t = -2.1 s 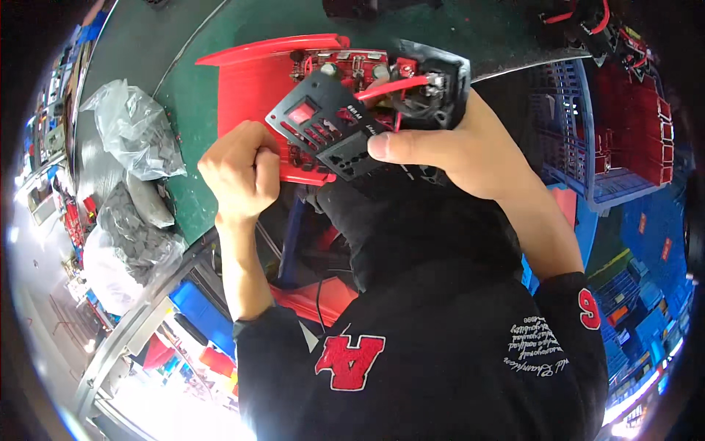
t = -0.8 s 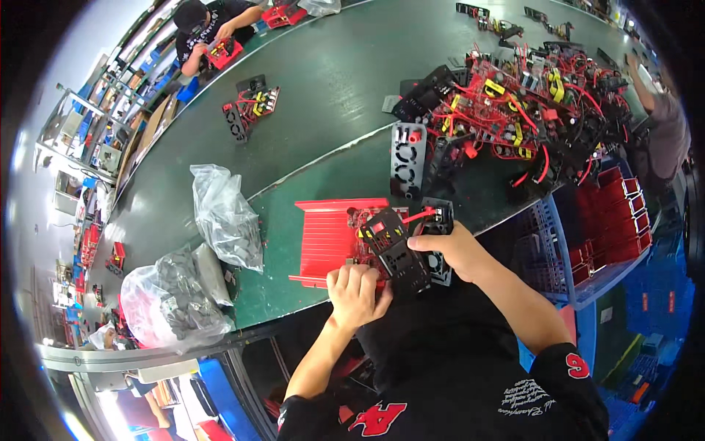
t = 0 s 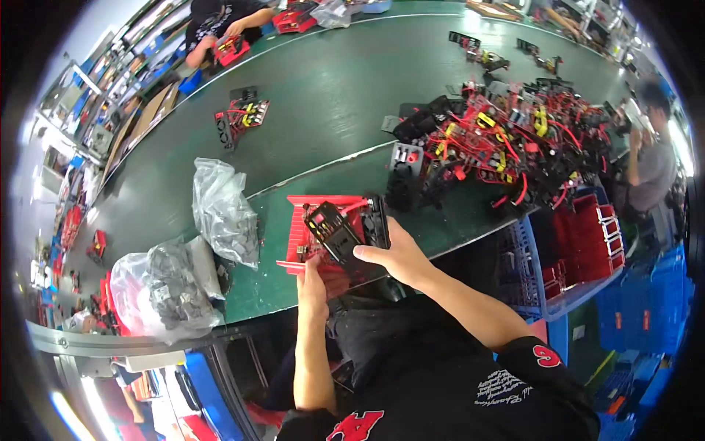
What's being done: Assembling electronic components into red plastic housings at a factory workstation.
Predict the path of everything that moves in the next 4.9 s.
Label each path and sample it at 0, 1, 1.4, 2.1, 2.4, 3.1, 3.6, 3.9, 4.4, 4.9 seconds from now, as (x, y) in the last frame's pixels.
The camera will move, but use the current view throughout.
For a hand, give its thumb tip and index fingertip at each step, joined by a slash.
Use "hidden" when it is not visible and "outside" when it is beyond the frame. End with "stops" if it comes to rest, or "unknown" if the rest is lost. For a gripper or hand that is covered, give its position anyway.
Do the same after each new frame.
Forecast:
red ribbed housing: (314, 237) (284, 53) (284, 53) (284, 53) (284, 53) hidden hidden hidden hidden hidden
red circuit board with black end panels: (344, 233) (287, 39) (287, 39) (287, 39) (287, 39) hidden hidden hidden hidden hidden
red circuit board with black end panels: (242, 115) (242, 115) (238, 113) (381, 268) (366, 259) (450, 269) (509, 370) (500, 353) (538, 320) (510, 307)
red ribbed housing: hidden hidden hidden hidden hidden hidden (495, 253) (511, 253) (416, 268) (331, 259)
left hand: (311, 248)/(331, 254) (330, 271)/(328, 271) (330, 262)/(329, 264) (324, 283)/(341, 273) (354, 252)/(347, 222) (466, 265)/(465, 238) (496, 261)/(490, 256) (508, 253)/(507, 252) (414, 301)/(418, 294) (340, 283)/(325, 266)
right hand: (359, 251)/(368, 221) (193, 150)/(215, 111) (230, 105)/(239, 100) (418, 236)/(422, 211) (408, 245)/(388, 245) (483, 306)/(483, 269) (526, 371)/(520, 360) (523, 360)/(519, 357) (560, 310)/(558, 310) (535, 283)/(531, 281)

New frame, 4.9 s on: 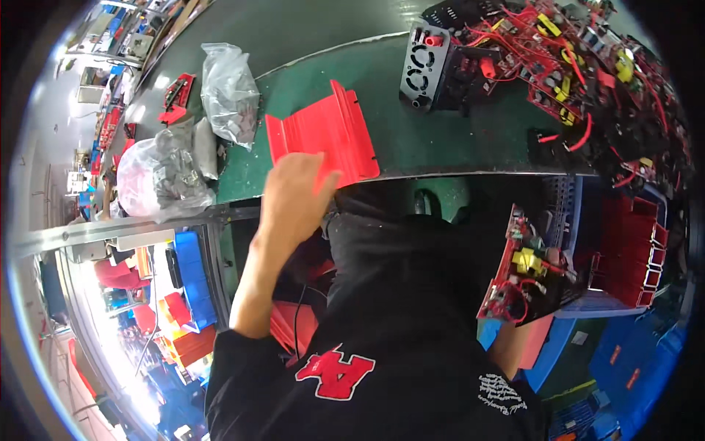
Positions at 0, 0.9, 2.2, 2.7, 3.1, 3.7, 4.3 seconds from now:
red circuit board with black end panels: (525, 270) (523, 276) (510, 254) (486, 221) (473, 237) (432, 226) (452, 192)
red ribbed housing: (323, 140) (318, 154) (336, 146) (342, 144) (350, 136) (354, 137) (356, 135)
left hand: (328, 168)/(315, 147) (280, 150)/(271, 143) (291, 136)/(270, 145) (332, 92)/(300, 72) (335, 89)/(330, 77) (374, 102)/(340, 86) (343, 153)/(340, 157)
right hand: (561, 259)/(558, 252) (546, 237)/(538, 228) (556, 235)/(544, 229) (517, 262)/(498, 220) (495, 280)/(504, 226) (461, 267)/(473, 219) (463, 247)/(484, 203)

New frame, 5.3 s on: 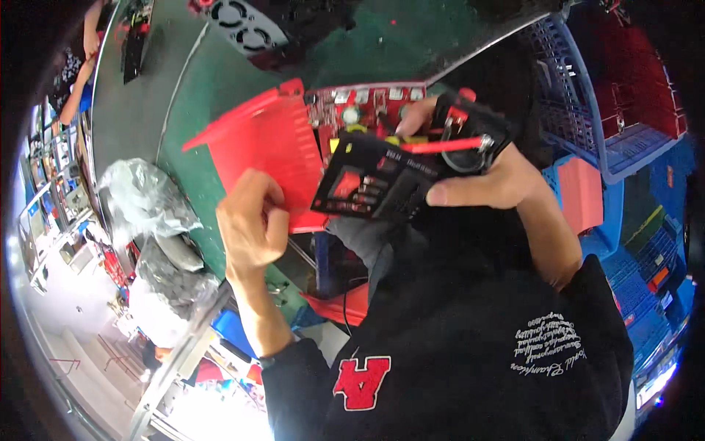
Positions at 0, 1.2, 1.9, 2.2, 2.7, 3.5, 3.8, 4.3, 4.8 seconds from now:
red circuit board with black end panels: (380, 143) (344, 131) (248, 167) (251, 124) (118, 21) hidden hidden hidden hidden
red ribbed housing: (268, 158) (255, 144) (254, 164) (257, 128) (129, 36) hidden hidden hidden hidden
red circuit board with black end panels: (137, 35) (137, 35) (137, 35) (137, 35) (137, 35) (64, 197) (226, 218) (267, 177) (275, 178)
left hand: (273, 206)/(274, 200) (282, 217)/(277, 201) (248, 203)/(275, 204) (229, 170)/(265, 154) (128, 55)/(124, 53) (51, 178)/(58, 166) (307, 190)/(287, 158) (215, 140)/(190, 126) (275, 169)/(241, 122)
right hand: (434, 205)/(409, 127) (407, 202)/(372, 126) (278, 189)/(265, 135) (309, 156)/(306, 60) (465, 126)/(480, 82) (319, 222)/(279, 158) (296, 284)/(269, 148) (339, 217)/(327, 187) (307, 217)/(306, 178)

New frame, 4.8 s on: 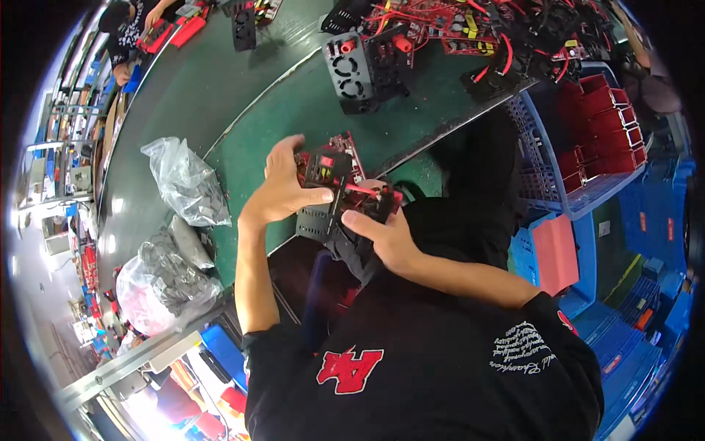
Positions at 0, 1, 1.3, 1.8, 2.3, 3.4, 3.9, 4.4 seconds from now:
red circuit board with black end panels: (334, 182) (461, 191) (486, 200) (559, 233) (581, 273) (598, 269) (535, 219) (520, 204)
red circuit board with black end panels: (253, 15) (234, 28) outside (470, 30) (567, 80) hidden hidden hidden
red ribbed housing: hidden hidden hidden (584, 135) (526, 141) (663, 238) (309, 162) (312, 168)
left hand: (328, 182)/(308, 143) (231, 41)/(215, 52) outside (442, 33)/(379, 6) (517, 135)/(512, 125) (543, 269)/(577, 254) (334, 200)/(332, 192) (275, 187)/(265, 203)
right hand: (349, 217)/(352, 191) (519, 209)/(494, 169) (520, 192)/(505, 185) (582, 259)/(566, 227) (596, 272)/(584, 277) (605, 259)/(602, 250) (558, 191)/(551, 197) (522, 134)/(517, 142)

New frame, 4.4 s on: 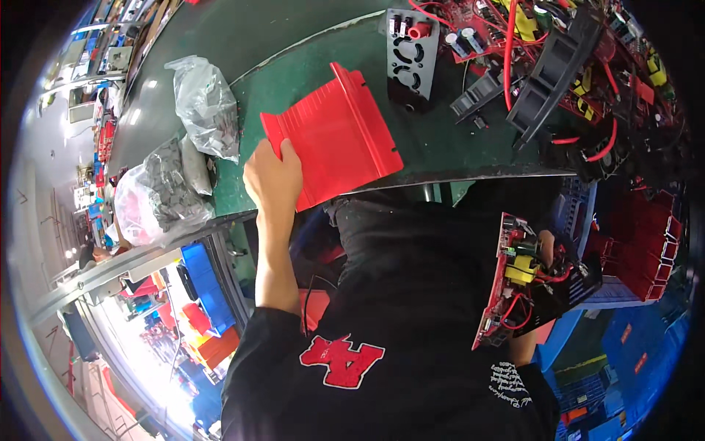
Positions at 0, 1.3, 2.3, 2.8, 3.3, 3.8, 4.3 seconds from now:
red circuit board with black end panels: (521, 281) (494, 279) (469, 281) (431, 196) (396, 195) (395, 192) (393, 187)
red ribbed housing: (334, 138) (321, 150) (323, 149) (319, 156) (322, 159) (323, 156) (325, 148)
left hand: (291, 141)/(276, 152) (330, 76)/(331, 66) (323, 94)/(331, 77) (319, 129)/(300, 83) (316, 137)/(300, 87) (318, 135)/(298, 86) (315, 141)/(295, 86)
right hand: (567, 215)/(558, 217) (556, 273)/(528, 260) (513, 291)/(500, 274) (442, 262)/(472, 210) (414, 252)/(436, 206) (410, 249)/(434, 206) (409, 248)/(426, 208)

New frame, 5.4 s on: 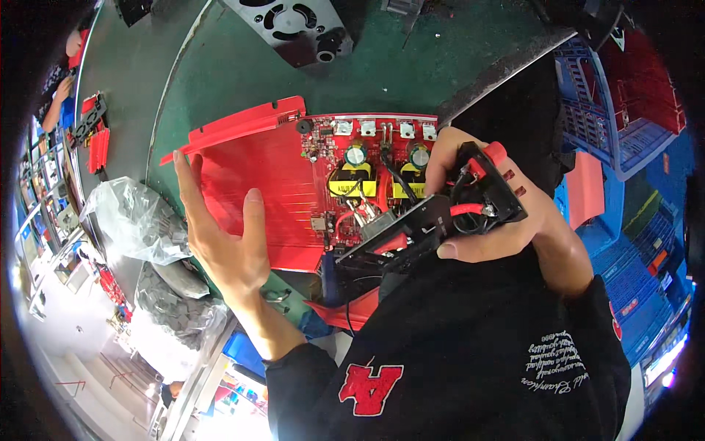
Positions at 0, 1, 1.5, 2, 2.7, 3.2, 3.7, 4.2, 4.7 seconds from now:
red circuit board with black end panels: (374, 182) (377, 183) (370, 185) (269, 205) (233, 194) (153, 11) hidden hidden hidden
red ribbed housing: (253, 187) (255, 183) (255, 185) (217, 185) (214, 207) (130, 50) hidden hidden hidden
red circuit board with black end panels: hidden (110, 52) (110, 52) (110, 52) (110, 52) (110, 52) (107, 96) (237, 167) (310, 126)
left hand: (253, 192)/(183, 152) (255, 192)/(178, 149) (254, 195)/(179, 150) (238, 208)/(192, 154) (233, 214)/(271, 214) (144, 31)/(158, 18) (97, 98)/(94, 121) (266, 224)/(292, 204) (231, 147)/(207, 129)
right hand: (450, 260)/(441, 196) (461, 239)/(441, 188) (455, 247)/(439, 195) (354, 249)/(332, 188) (260, 203)/(238, 139) (391, 142)/(387, 91) (413, 146)/(409, 130) (324, 288)/(260, 157) (389, 180)/(378, 150)

